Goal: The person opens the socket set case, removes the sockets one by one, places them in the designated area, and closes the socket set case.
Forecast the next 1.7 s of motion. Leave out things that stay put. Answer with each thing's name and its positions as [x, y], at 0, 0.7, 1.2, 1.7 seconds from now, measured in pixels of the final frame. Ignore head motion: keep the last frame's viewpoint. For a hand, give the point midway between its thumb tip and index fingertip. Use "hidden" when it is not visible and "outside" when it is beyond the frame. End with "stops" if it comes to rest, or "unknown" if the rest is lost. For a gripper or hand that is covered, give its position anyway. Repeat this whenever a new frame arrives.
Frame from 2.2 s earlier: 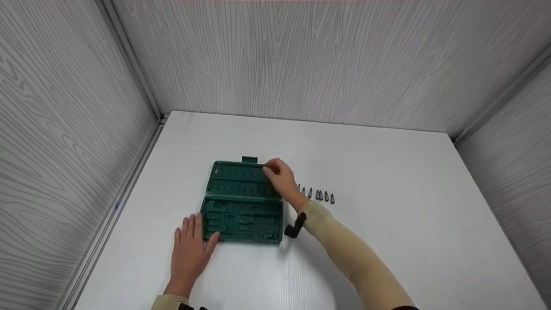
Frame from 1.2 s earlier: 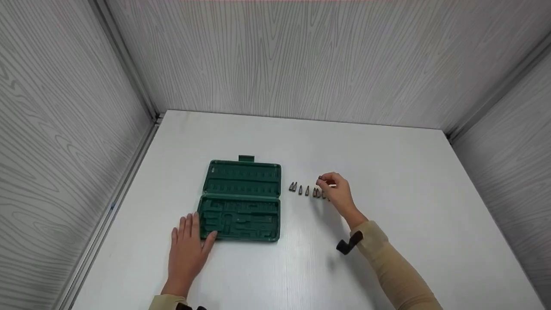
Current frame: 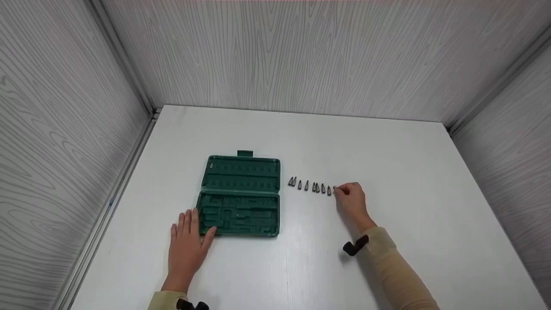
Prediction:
right hand: [332, 186] [334, 180] [307, 176] [278, 175]

